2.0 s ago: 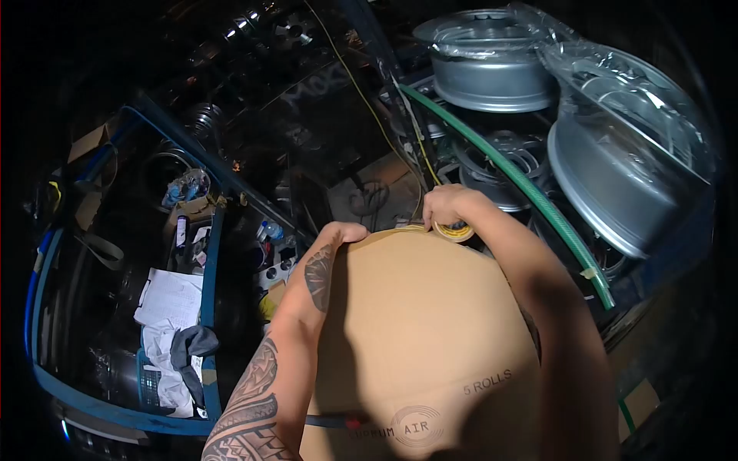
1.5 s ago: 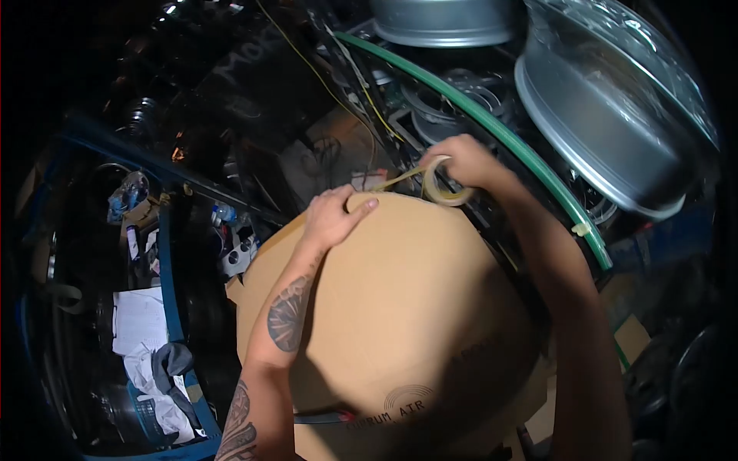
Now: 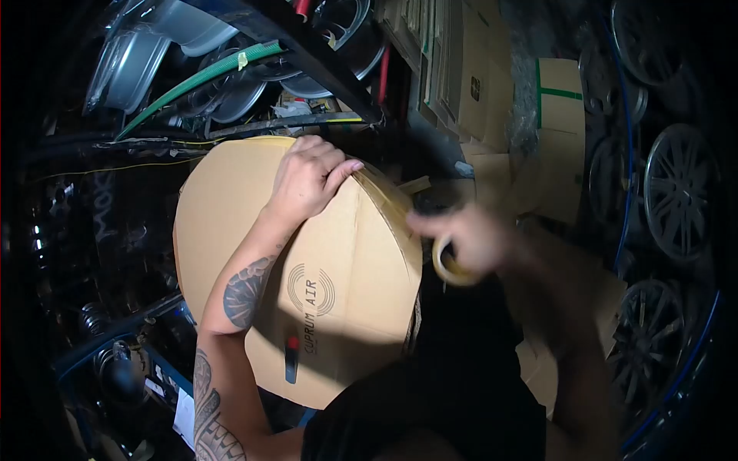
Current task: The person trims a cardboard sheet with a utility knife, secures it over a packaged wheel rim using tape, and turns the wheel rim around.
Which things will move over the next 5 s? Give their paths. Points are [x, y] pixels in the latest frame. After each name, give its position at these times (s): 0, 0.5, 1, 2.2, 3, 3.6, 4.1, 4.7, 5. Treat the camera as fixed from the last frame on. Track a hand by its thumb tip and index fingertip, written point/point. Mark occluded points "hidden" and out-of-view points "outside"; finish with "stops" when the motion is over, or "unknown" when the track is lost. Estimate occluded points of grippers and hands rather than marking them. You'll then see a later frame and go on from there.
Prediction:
round cardboard-wrapped wheel rim: [297, 267] [306, 291] [303, 310] [290, 392] [265, 357] [251, 353] [262, 291] [267, 290] [274, 279]
roll of tan packing tape: [459, 258] [446, 328] [441, 352] [441, 353] [326, 403] [199, 330] [187, 318] [172, 284] [177, 282]
left hand: [359, 169]/[340, 167] [414, 205]/[390, 218] [444, 250]/[410, 258] [437, 359]/[414, 359] [332, 413]/[336, 410] [288, 400]/[288, 396] [204, 328]/[207, 333] [211, 334]/[214, 336] [185, 295]/[187, 301]
right hand: [453, 236]/[413, 226] [463, 305]/[424, 272] [462, 335]/[422, 302] [310, 414]/[302, 405] [295, 407]/[286, 399] [199, 334]/[208, 346] [184, 319]/[189, 331] [168, 288]/[174, 300] [173, 279]/[176, 295]

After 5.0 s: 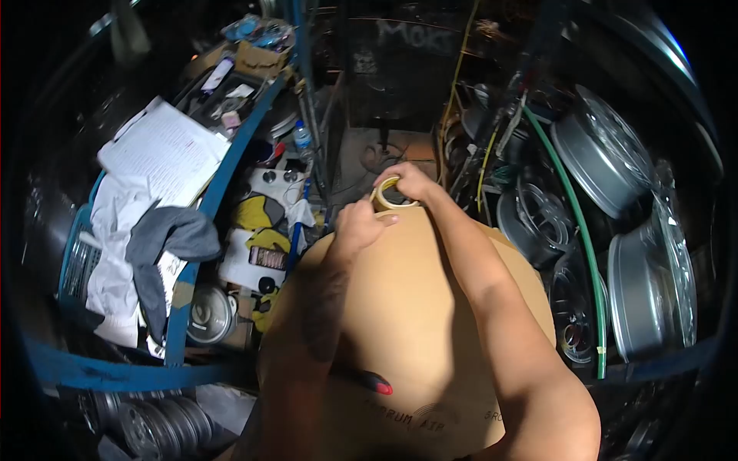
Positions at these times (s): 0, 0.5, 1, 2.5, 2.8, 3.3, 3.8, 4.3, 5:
round cardboard-wrapped wheel rim: [406, 340] [413, 336] [418, 342] [455, 389] [447, 392] [443, 389] [422, 409] [390, 392] [377, 365]
roll of tan packing tape: [397, 192] [429, 186] [501, 189] [494, 460] outside outside outside outside [247, 369]
left hand: [393, 219]/[372, 206] [398, 220]/[376, 208] [408, 214]/[387, 214] [529, 440]/[532, 433] [549, 422]/[539, 416] [526, 446]/[516, 438] outside outside [236, 373]/[257, 363]
right hand: [400, 187]/[376, 183] [432, 180]/[413, 171] [499, 177]/[481, 174] [506, 454]/[507, 434] outside/[516, 448] outside outside [243, 383]/[235, 362] [238, 375]/[254, 349]

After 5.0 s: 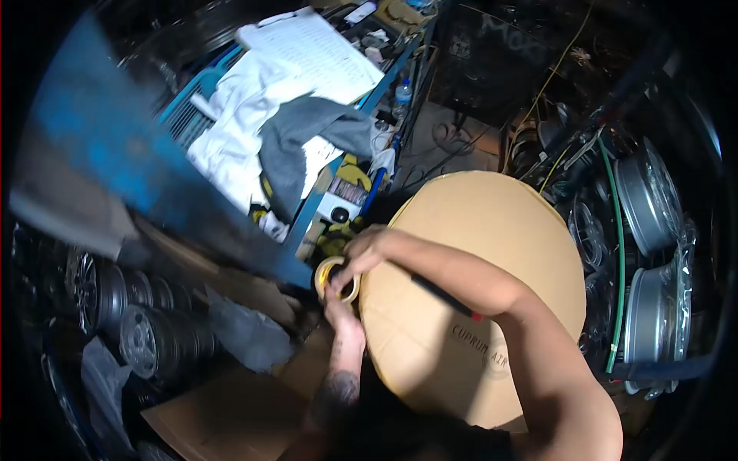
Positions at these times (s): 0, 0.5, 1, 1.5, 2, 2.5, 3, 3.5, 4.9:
round cardboard-wrapped wheel rim: [473, 294] [486, 270] [486, 281] [485, 306] [494, 319] [493, 325] [498, 322] [491, 322] [505, 352]
roll of tan packing tape: [337, 280] [482, 171] [558, 213] [547, 309] [496, 437] [561, 363] [563, 364] [498, 434] [427, 444]
left hand: [323, 282]/[341, 278] [413, 271]/[395, 233] [478, 190]/[470, 189] [483, 185]/[475, 189] [463, 232]/[465, 215] [389, 329]/[369, 299] [387, 336]/[371, 311] [384, 310]/[374, 284] [491, 429]/[500, 416]
right hand: [337, 280]/[350, 261] [479, 167]/[464, 165] [560, 205]/[552, 201] [577, 340]/[584, 327] [503, 434]/[513, 412] [568, 370]/[574, 358] [564, 374]/[575, 363] [503, 431]/[511, 408] [446, 440]/[454, 432]

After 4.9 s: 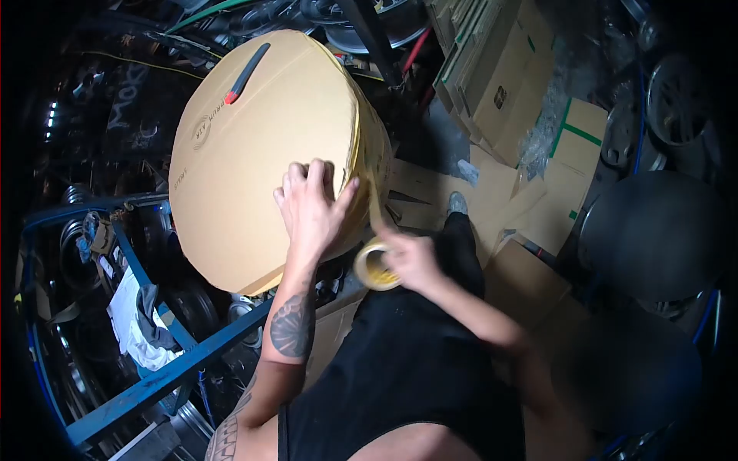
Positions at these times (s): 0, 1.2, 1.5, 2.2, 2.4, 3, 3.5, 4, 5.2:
round cardboard-wrapped wheel rim: [274, 164] [250, 181] [250, 181] [250, 181] [250, 181] [250, 181] [250, 181] [246, 172] [272, 190]
roll of tan packing tape: [379, 265] [290, 299] [300, 303] [274, 354] [254, 385] [227, 381] stops
black and red utility knife: [247, 73] [199, 141] [282, 303] [296, 315] [264, 310] [275, 323] [151, 343] [165, 359] [165, 359]
left hand: [352, 186]/[327, 177] [299, 288]/[288, 289] [316, 316]/[284, 293] [272, 357]/[269, 351] [246, 385]/[244, 382] [200, 388]/[216, 375] [250, 386]/[250, 385] [256, 223]/[261, 215] [224, 220]/[239, 214]
right hand: [391, 233]/[382, 222] [219, 143]/[216, 134] [293, 323]/[267, 296] [305, 320]/[294, 312] [279, 310]/[268, 301] [281, 325]/[276, 314] [171, 339]/[148, 336] [160, 354]/[142, 354] [336, 39]/[330, 53]

